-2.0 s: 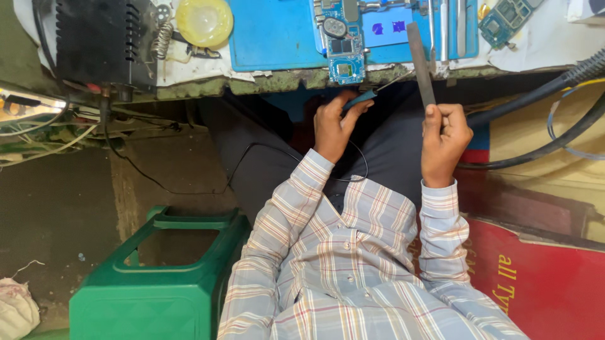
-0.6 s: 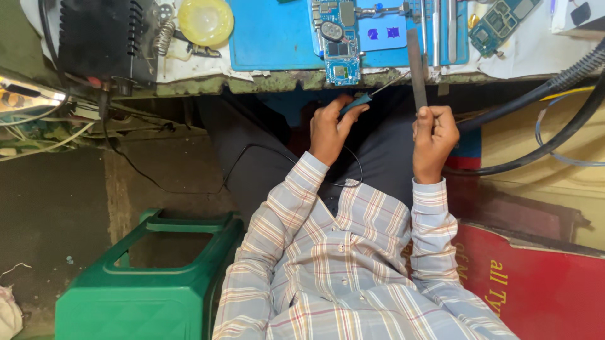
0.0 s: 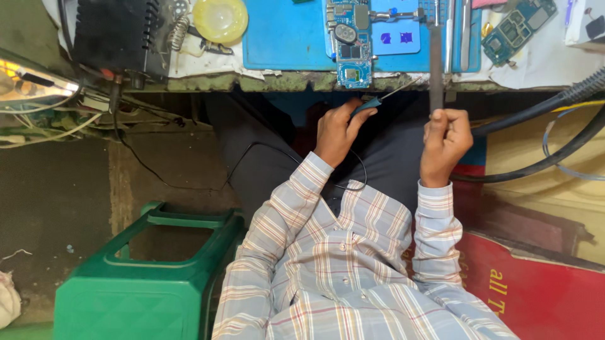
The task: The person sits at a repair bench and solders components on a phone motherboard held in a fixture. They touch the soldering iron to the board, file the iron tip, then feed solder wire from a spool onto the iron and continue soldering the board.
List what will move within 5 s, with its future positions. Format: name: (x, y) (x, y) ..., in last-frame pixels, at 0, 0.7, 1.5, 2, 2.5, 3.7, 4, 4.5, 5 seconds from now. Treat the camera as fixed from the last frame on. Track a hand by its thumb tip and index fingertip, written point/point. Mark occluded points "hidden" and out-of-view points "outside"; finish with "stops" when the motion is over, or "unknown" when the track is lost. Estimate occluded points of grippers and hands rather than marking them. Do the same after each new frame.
flat metal file: (436, 87) (437, 70) (432, 70) (422, 54) (427, 80) (435, 79) (425, 58) (428, 77) (429, 86)
right hand: (438, 110)/(436, 121) (438, 97)/(433, 109) (437, 102)/(434, 114) (429, 84)/(427, 99) (433, 101)/(432, 115) (439, 104)/(433, 117) (430, 87)/(427, 103) (433, 104)/(430, 122) (434, 109)/(429, 124)

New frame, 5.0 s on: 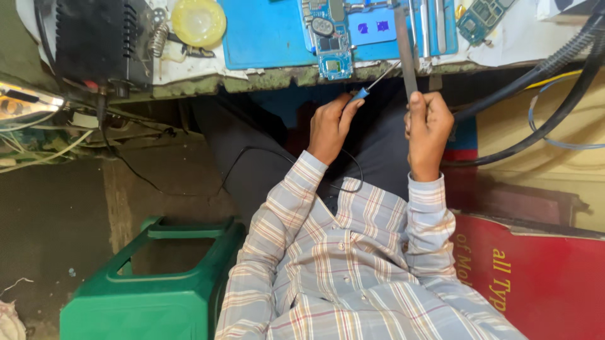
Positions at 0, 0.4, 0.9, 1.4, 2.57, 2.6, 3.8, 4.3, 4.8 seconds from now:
blue-handled soldering iron: (360, 94) (363, 95) (363, 94) (362, 94) (365, 92) (364, 92) (373, 90) stops
flat metal file: (408, 69) (401, 46) (401, 50) (408, 67) (410, 57) (410, 56) (402, 33) (416, 66) (424, 49)
left hand: (360, 102)/(354, 102) (361, 102)/(357, 110) (360, 100)/(357, 102) (358, 98)/(355, 102) (366, 99)/(357, 100) (366, 99)/(358, 100) (372, 97)/(368, 101) stops
right hand: (416, 91)/(413, 106) (410, 73)/(410, 90) (411, 74)/(412, 89) (417, 88)/(418, 103) (419, 78)/(417, 95) (418, 78)/(417, 95) (420, 56)/(418, 70) (425, 81)/(428, 95) (431, 70)/(427, 84)

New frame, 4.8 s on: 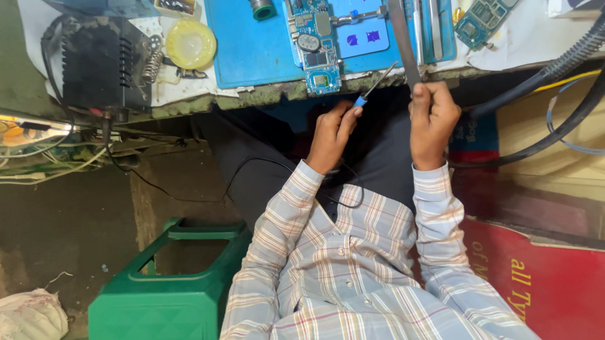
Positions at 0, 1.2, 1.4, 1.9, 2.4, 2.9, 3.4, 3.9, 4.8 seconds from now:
flat metal file: (409, 62) (394, 56) (391, 41) (395, 56) (401, 68) (418, 43) (391, 29) (390, 49) (406, 25)
right hand: (417, 83)/(415, 97) (405, 76)/(410, 90) (404, 61)/(410, 80) (407, 73)/(412, 88) (410, 88)/(410, 107) (421, 65)/(418, 81) (403, 51)/(410, 70) (400, 69)/(407, 83) (411, 46)/(413, 65)

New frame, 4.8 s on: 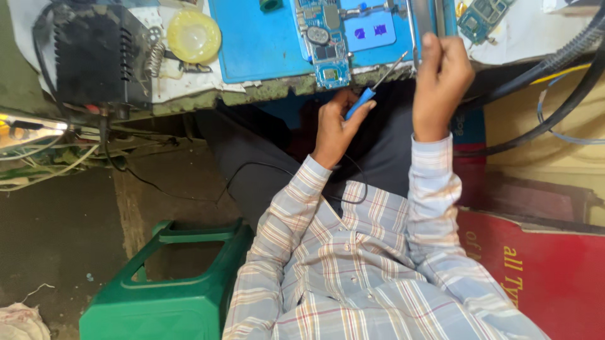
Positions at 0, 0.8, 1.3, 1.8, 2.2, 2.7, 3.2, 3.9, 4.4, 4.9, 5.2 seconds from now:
flat metal file: (423, 17) (410, 53) (435, 23) (427, 71) (413, 44) (408, 60) (419, 61) (418, 60) (418, 40) (410, 36) (421, 56)
left hand: (372, 103)/(356, 108) (372, 104)/(354, 110) (371, 104)/(352, 105) (364, 104)/(361, 96) (366, 106)/(363, 98) (363, 106)/(361, 100) (363, 106)/(359, 99) (367, 106)/(359, 102) (366, 104)/(357, 102) (369, 105)/(360, 105) (369, 107)/(360, 107)
right hand: (428, 38)/(427, 58) (419, 71)/(422, 88) (440, 42)/(439, 62) (433, 99)/(432, 110) (425, 66)/(428, 84) (419, 78)/(423, 95) (427, 83)/(428, 101) (429, 83)/(430, 101) (426, 66)/(427, 82) (418, 56)/(426, 73) (429, 76)/(433, 92)

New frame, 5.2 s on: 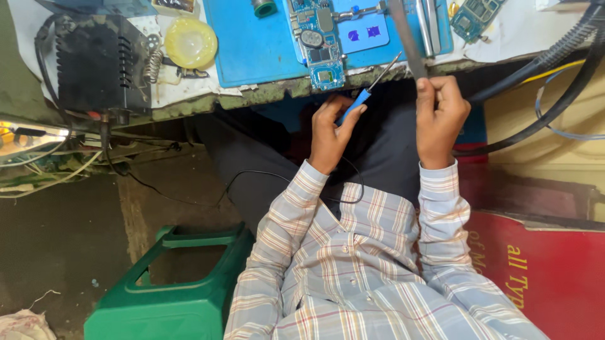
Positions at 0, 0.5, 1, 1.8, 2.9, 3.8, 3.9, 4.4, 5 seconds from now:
blue-handled soldering iron: (362, 97) (361, 98) (362, 97) (359, 100) (333, 127) (368, 130) (363, 138) (323, 106) (209, 29)
flat metal file: (412, 56) (407, 30) (391, 33) (427, 19) (248, 54) (240, 52) stops
left hand: (362, 107)/(355, 107) (361, 107)/(354, 108) (362, 107)/(353, 107) (361, 107)/(349, 109) (338, 135)/(327, 125) (369, 147)/(380, 143) (371, 147)/(382, 146) (332, 175)/(334, 157) (263, 158)/(273, 157)
right hand: (421, 75)/(425, 91) (418, 53)/(425, 70) (405, 53)/(414, 65) (431, 35)/(438, 55) (246, 93)/(250, 70) (387, 182)/(352, 173) (403, 174)/(372, 162) (371, 118)/(363, 115) (231, 16)/(241, 30)

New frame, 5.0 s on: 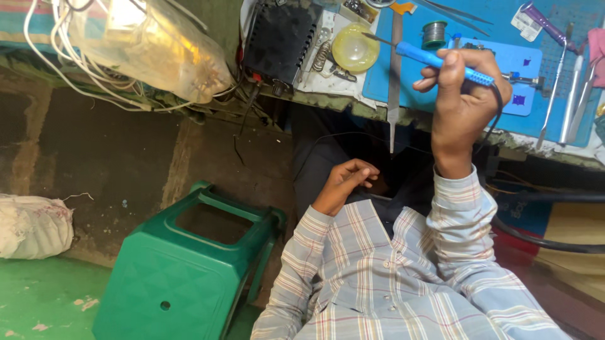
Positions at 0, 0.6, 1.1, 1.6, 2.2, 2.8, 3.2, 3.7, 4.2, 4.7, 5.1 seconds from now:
blue-handled soldering iron: (419, 55) (419, 53) (501, 69) outside outside outside outside outside stops
green solder wire spool: (434, 35) (434, 35) (434, 35) (434, 35) (456, 92) (454, 110) (499, 154) (496, 170) (497, 171) (495, 169) (493, 167)
left hand: (366, 170)/(373, 172) (360, 164)/(369, 165) (362, 166)/(370, 170) (476, 97)/(489, 69) (529, 106)/(546, 90) (526, 138)/(530, 101) (578, 192)/(593, 162) (580, 208)/(593, 177) (579, 208)/(590, 177) (579, 204)/(589, 175) (579, 203)/(590, 171)
right hand: (454, 55)/(443, 65) (450, 50)/(441, 61) (565, 100)/(537, 91) outside outside outside outside outside outside outside outside

